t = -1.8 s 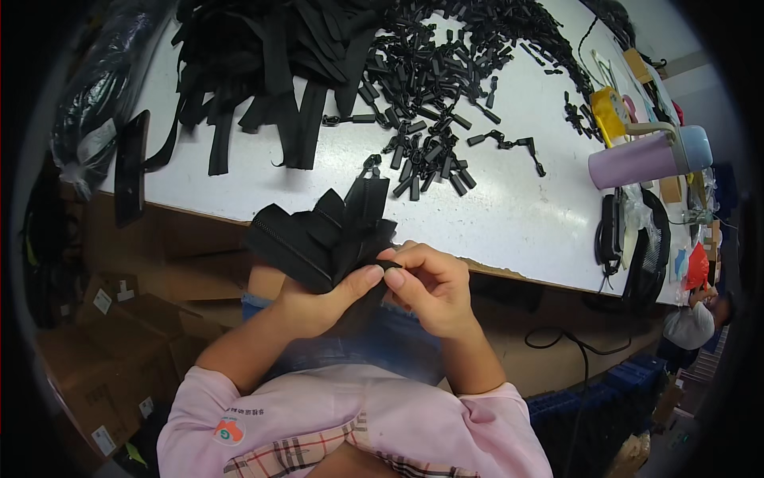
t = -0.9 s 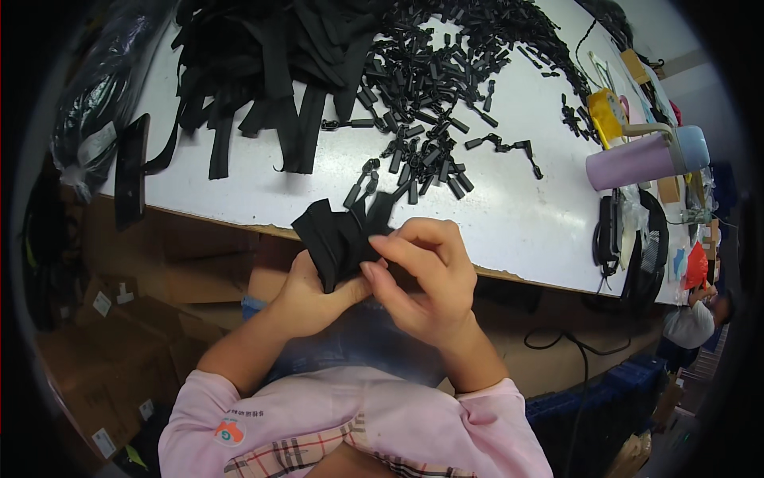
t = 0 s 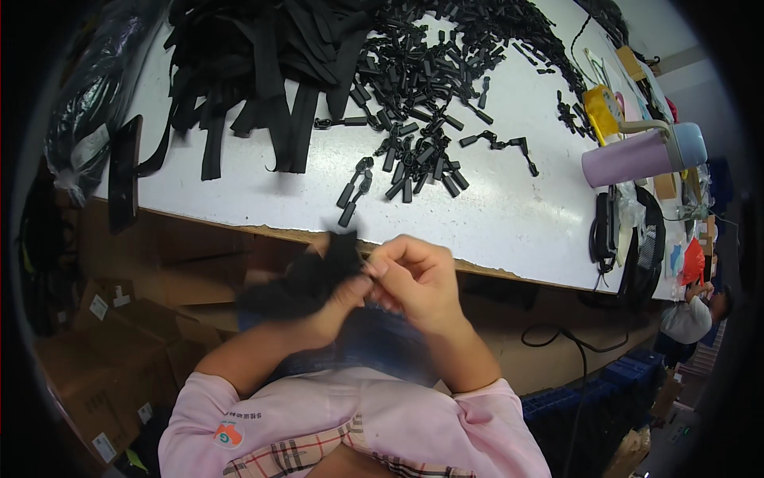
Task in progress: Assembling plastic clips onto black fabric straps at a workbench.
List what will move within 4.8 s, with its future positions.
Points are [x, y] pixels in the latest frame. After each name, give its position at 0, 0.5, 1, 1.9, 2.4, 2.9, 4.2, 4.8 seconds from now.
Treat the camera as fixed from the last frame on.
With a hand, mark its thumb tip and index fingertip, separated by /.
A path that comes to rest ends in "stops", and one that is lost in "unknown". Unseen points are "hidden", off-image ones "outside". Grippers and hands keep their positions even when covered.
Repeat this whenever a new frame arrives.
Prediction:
bunch of black zipper straps: [313, 281] [290, 227] [323, 227] [338, 250] [337, 250] [322, 250] [329, 256] [300, 227]
black zipper slider clip: hidden [472, 210] [447, 219] [392, 238] [390, 238] [383, 249] hidden hidden
left hand: [367, 280]/[362, 265] [331, 242]/[339, 239] [366, 258]/[366, 239] [378, 263]/[382, 239] [373, 257]/[377, 240] [370, 263]/[372, 236] [369, 271]/[374, 247] [346, 250]/[349, 241]
right hand: [376, 267]/[371, 265] [466, 212]/[471, 193] [442, 209]/[451, 205] [398, 260]/[394, 246] [394, 261]/[390, 248] [386, 262]/[390, 253] [381, 271]/[381, 268] [356, 313]/[376, 310]

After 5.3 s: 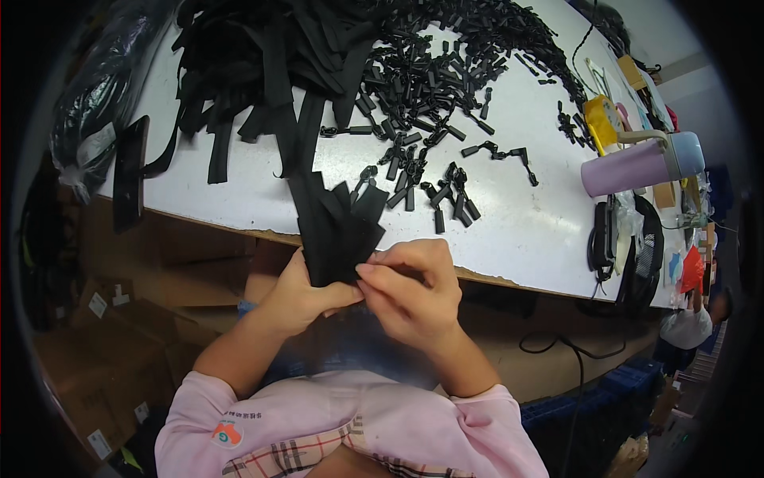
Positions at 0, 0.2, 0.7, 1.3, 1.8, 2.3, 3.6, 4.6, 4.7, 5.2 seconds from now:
bunch of black zipper straps: [337, 235] [308, 241] [310, 230] [335, 225] [340, 228] [322, 250] [329, 254] [323, 226] [339, 235] [320, 262]
black zipper slider clip: [438, 219] [438, 219] [422, 227] [402, 237] [385, 259] hidden hidden hidden hidden hidden
left hand: [361, 285]/[365, 262] [359, 280]/[355, 257] [350, 261]/[355, 246] [376, 260]/[376, 243] [375, 267]/[377, 249] [367, 269]/[368, 242] [366, 268]/[375, 246] [355, 256]/[357, 247] [367, 271]/[370, 257] [370, 287]/[362, 269]
right hand: [368, 276]/[372, 265] [376, 283]/[374, 279] [418, 210]/[429, 199] [411, 246]/[414, 235] [403, 266]/[398, 255] [386, 273]/[392, 261] [382, 274]/[380, 267] [362, 288]/[375, 273] [367, 269]/[375, 246] [380, 281]/[378, 278]

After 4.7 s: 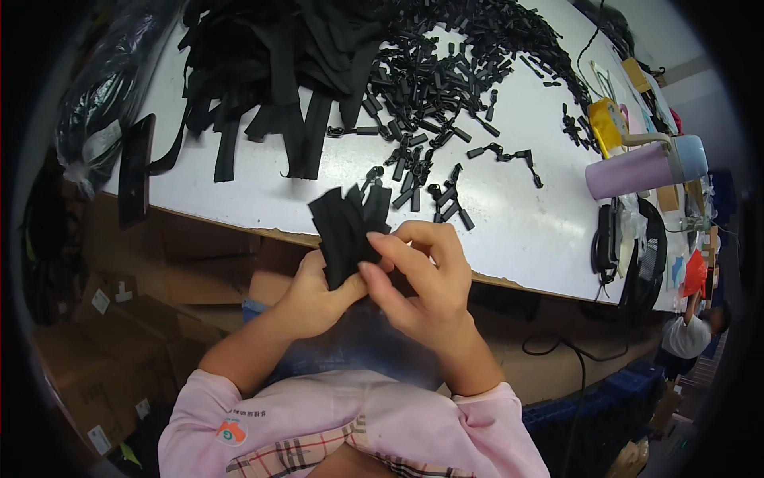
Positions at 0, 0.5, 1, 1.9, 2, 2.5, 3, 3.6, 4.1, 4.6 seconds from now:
bunch of black zipper straps: [349, 234] [329, 261] [335, 231] [354, 248] [334, 235] [334, 233] [335, 242] [334, 249] [325, 222] [356, 242]
black zipper slider clip: [432, 231] [432, 231] [430, 228] [398, 254] [388, 234] [391, 270] hidden hidden hidden hidden
left hand: [375, 271]/[379, 256] [378, 287]/[370, 268] [370, 263]/[378, 251] [387, 272]/[386, 255] [381, 264]/[378, 247] [376, 271]/[380, 244] [378, 267]/[382, 241] [376, 269]/[377, 258] [351, 238]/[359, 237] [374, 286]/[384, 279]
right hand: [376, 269]/[384, 246] [388, 281]/[387, 277] [414, 262]/[423, 238] [406, 272]/[405, 260] [397, 268]/[397, 257] [402, 279]/[403, 274] [392, 270]/[393, 265] [391, 269]/[395, 259] [366, 296]/[375, 280] [403, 243]/[400, 245]

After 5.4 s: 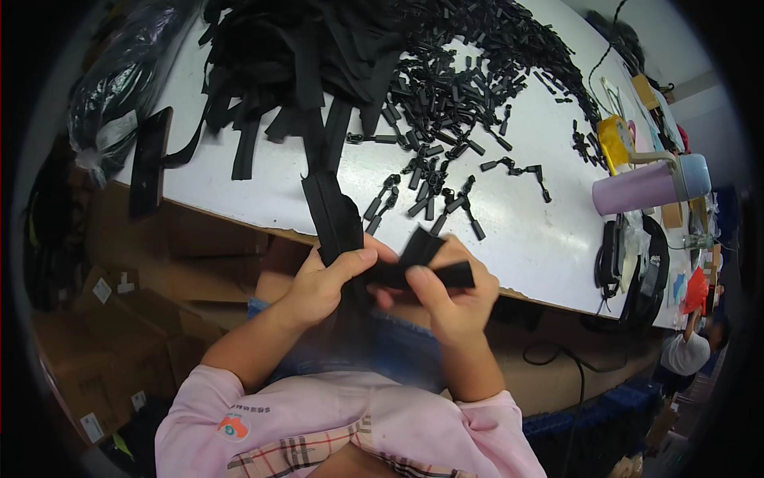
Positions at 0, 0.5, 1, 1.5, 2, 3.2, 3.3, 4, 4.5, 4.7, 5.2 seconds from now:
bunch of black zipper straps: [344, 233] [357, 228] [341, 227] [331, 266] [319, 294] [347, 265] [347, 263] [323, 249] [328, 254] [330, 267] [326, 253]
black zipper slider clip: [456, 203] [456, 203] [456, 203] [456, 203] [456, 203] hidden hidden [399, 274] hidden hidden hidden
left hand: [368, 247]/[387, 258] [356, 228]/[390, 249] [363, 238]/[382, 249] [388, 296]/[381, 282] [387, 287]/[388, 273] [396, 278]/[390, 266] [395, 278]/[390, 265] [390, 281]/[396, 262] [396, 283]/[407, 267] [399, 280]/[408, 265] [396, 276]/[404, 260]
right hand: [411, 278]/[419, 279] [377, 274]/[384, 266] [372, 273]/[374, 258] [408, 273]/[404, 266] [397, 277]/[396, 277] [421, 270]/[416, 259] [420, 270]/[415, 260] [407, 279]/[409, 277] [411, 285]/[413, 281] [416, 274]/[418, 270] [409, 273]/[413, 268]

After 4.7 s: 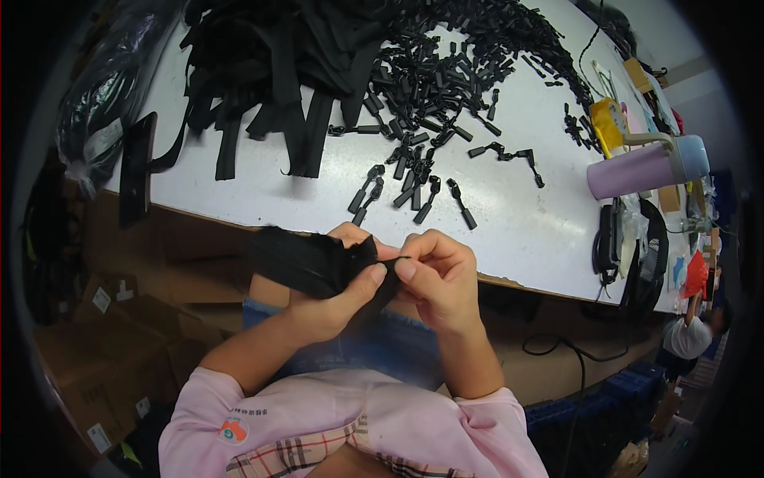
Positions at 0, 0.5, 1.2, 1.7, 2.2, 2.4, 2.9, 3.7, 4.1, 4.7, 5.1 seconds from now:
bunch of black zipper straps: [314, 264] [310, 250] [311, 260] [301, 220] [324, 224] [331, 260] [307, 248] [334, 237] [331, 251] [313, 251] [317, 242]
black zipper slider clip: [467, 216] [467, 216] [467, 216] [467, 216] [467, 216] [467, 216] [467, 216] [419, 237] [390, 248] [387, 231] hidden
left hand: [385, 274]/[394, 258] [381, 270]/[389, 253] [378, 271]/[383, 262] [363, 241]/[366, 239] [364, 262]/[379, 260] [371, 262]/[371, 257] [383, 282]/[378, 262] [378, 260]/[375, 252] [386, 270]/[383, 257] [378, 267]/[375, 242] [378, 274]/[382, 256]
right hand: [402, 267]/[405, 262] [395, 266]/[399, 260] [389, 273]/[392, 265] [362, 305]/[372, 294] [397, 254]/[406, 239] [395, 263]/[396, 255] [391, 273]/[391, 273] [452, 209]/[456, 205] [408, 268]/[405, 256] [390, 265]/[395, 256] [393, 275]/[395, 272]

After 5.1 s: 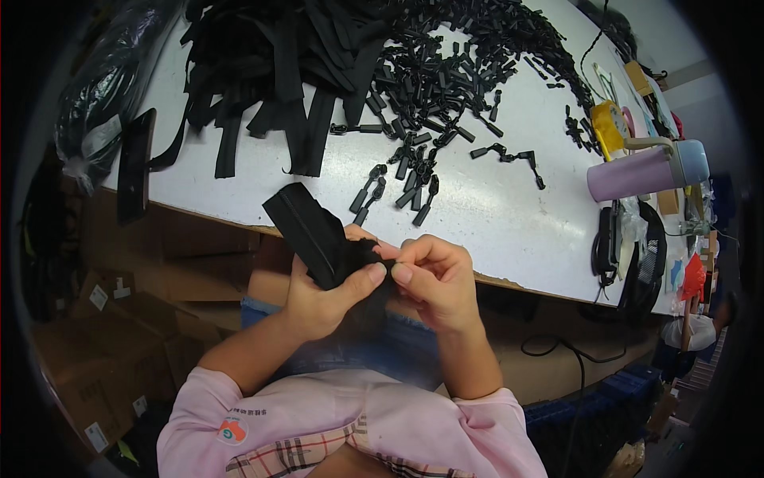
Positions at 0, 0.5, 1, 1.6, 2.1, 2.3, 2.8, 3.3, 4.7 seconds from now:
bunch of black zipper straps: [320, 241] [321, 256] [330, 223] [333, 241] [341, 292] [328, 234] [334, 239] [334, 240] [323, 247]
black zipper slider clip: [423, 213] [423, 213] [423, 213] [423, 213] [423, 213] [422, 215] [397, 257] [435, 263] hidden
left hand: [381, 274]/[385, 256] [379, 273]/[382, 254] [369, 252]/[368, 243] [371, 266]/[369, 252] [385, 276]/[384, 265] [371, 256]/[370, 247] [383, 266]/[383, 252] [382, 273]/[382, 260] [380, 270]/[382, 250]
right hand: [396, 275]/[398, 272] [396, 271]/[393, 265] [373, 286]/[381, 277] [395, 267]/[401, 256] [394, 266]/[388, 263] [439, 193]/[449, 190] [411, 267]/[403, 256] [402, 269]/[402, 257] [392, 269]/[390, 267]

